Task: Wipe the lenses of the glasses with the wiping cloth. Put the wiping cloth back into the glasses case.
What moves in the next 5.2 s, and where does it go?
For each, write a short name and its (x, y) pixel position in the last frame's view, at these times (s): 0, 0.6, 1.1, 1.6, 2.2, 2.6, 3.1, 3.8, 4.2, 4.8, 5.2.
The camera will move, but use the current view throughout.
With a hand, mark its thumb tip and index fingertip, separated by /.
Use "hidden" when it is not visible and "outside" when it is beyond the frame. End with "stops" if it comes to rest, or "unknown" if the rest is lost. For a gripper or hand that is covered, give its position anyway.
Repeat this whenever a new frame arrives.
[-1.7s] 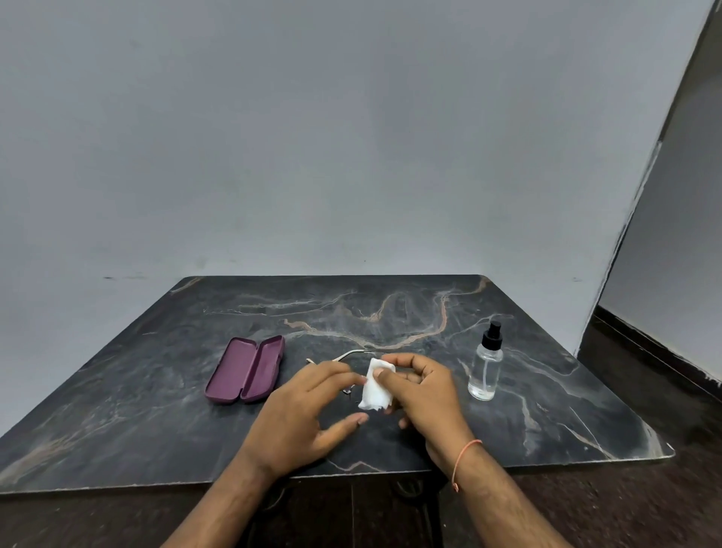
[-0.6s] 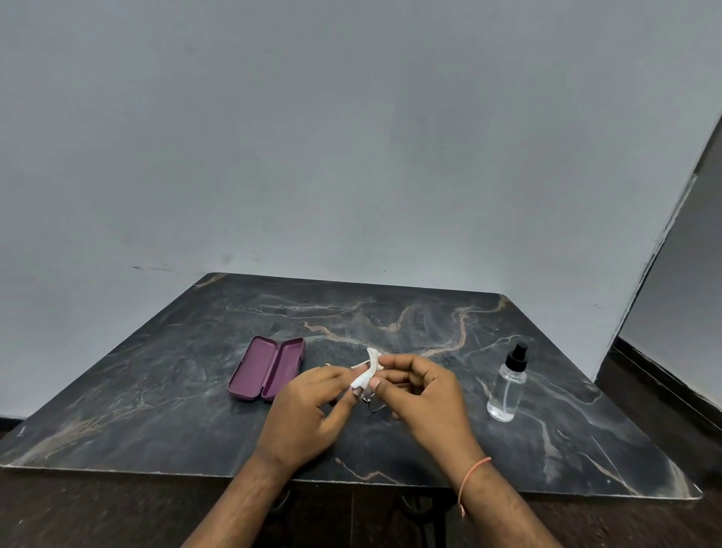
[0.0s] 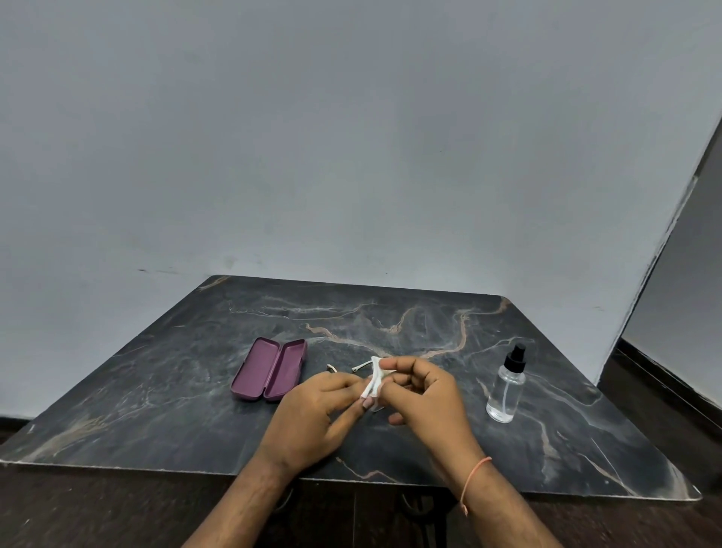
white wiping cloth: (373, 381) (364, 398) (366, 400) (392, 394) (338, 369) (277, 382) (271, 392) (271, 391) (272, 392) (267, 394) (274, 390)
left hand: (369, 397)/(379, 384) (329, 364)/(347, 371) (326, 366)/(348, 370) (302, 405)/(296, 379) (242, 416)/(247, 411) (239, 417)/(244, 407) (239, 415)/(241, 407) (239, 409)/(247, 399) (238, 410)/(244, 400) (239, 410)/(246, 400) (238, 412)/(240, 378)
right hand: (382, 389)/(378, 367) (402, 405)/(371, 390) (371, 408)/(367, 394) (396, 398)/(394, 391) (337, 372)/(336, 363) (277, 384)/(277, 374) (284, 394)/(283, 384) (293, 393)/(292, 385) (300, 377)/(288, 364) (293, 401)/(293, 389) (402, 354)/(392, 340)

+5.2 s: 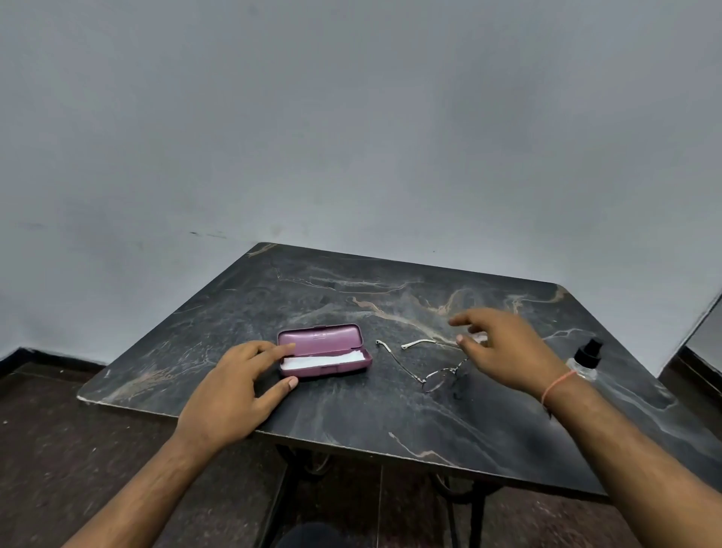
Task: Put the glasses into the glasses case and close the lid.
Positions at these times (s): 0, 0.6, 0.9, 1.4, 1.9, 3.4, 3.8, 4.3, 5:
white wiping cloth: (323, 360) (337, 359) (309, 364) (309, 364) (309, 364) (322, 360) (323, 364) (325, 368) (418, 387)
purple glasses case: (324, 351) (334, 350) (320, 352) (320, 352) (320, 352) (321, 352) (321, 351) (323, 353) (417, 371)
metal-framed glasses: (426, 368) (446, 369) (451, 374) (452, 376) (461, 382) (447, 373) (390, 338) (326, 359) (421, 383)
left hand: (293, 378)/(292, 346) (335, 357)/(331, 335) (389, 354)/(367, 374) (385, 360)/(387, 373) (421, 367)/(395, 385) (286, 347)/(261, 321) (295, 378)/(280, 323) (294, 381)/(284, 319) (389, 391)/(376, 323)
right hand: (458, 336)/(447, 321) (476, 367)/(473, 347) (476, 371)/(473, 350) (473, 374)/(471, 355) (472, 374)/(471, 357) (482, 369)/(478, 362) (427, 336)/(424, 328) (360, 340)/(357, 336) (456, 373)/(452, 369)

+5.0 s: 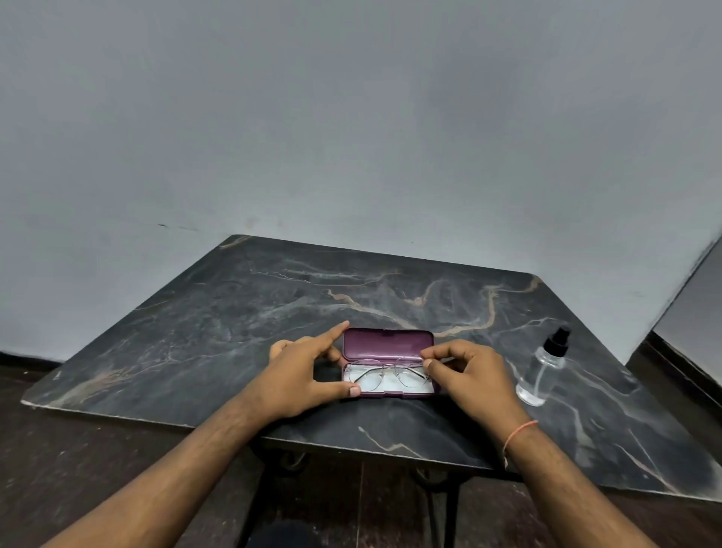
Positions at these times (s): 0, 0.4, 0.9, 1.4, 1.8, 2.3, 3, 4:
white wiping cloth: (388, 380) (415, 389) (415, 389) (415, 389) (415, 389) hidden hidden hidden
purple glasses case: (388, 363) (413, 369) (415, 370) (416, 371) (415, 375) (412, 385) (409, 387) (404, 362)
metal-framed glasses: (389, 375) (416, 385) (417, 386) (417, 386) (417, 386) hidden hidden hidden
left hand: (359, 385)/(346, 315) (384, 393)/(372, 322) (388, 398)/(377, 324) (388, 398)/(378, 325) (389, 398)/(377, 343) (386, 391)/(376, 360) (386, 393)/(367, 372) (378, 377)/(371, 340)
right hand: (426, 363)/(423, 360) (454, 378)/(449, 373) (456, 376)/(441, 370) (449, 361)/(443, 331) (421, 408)/(420, 324) (430, 406)/(415, 375) (432, 401)/(418, 382) (417, 379)/(430, 333)

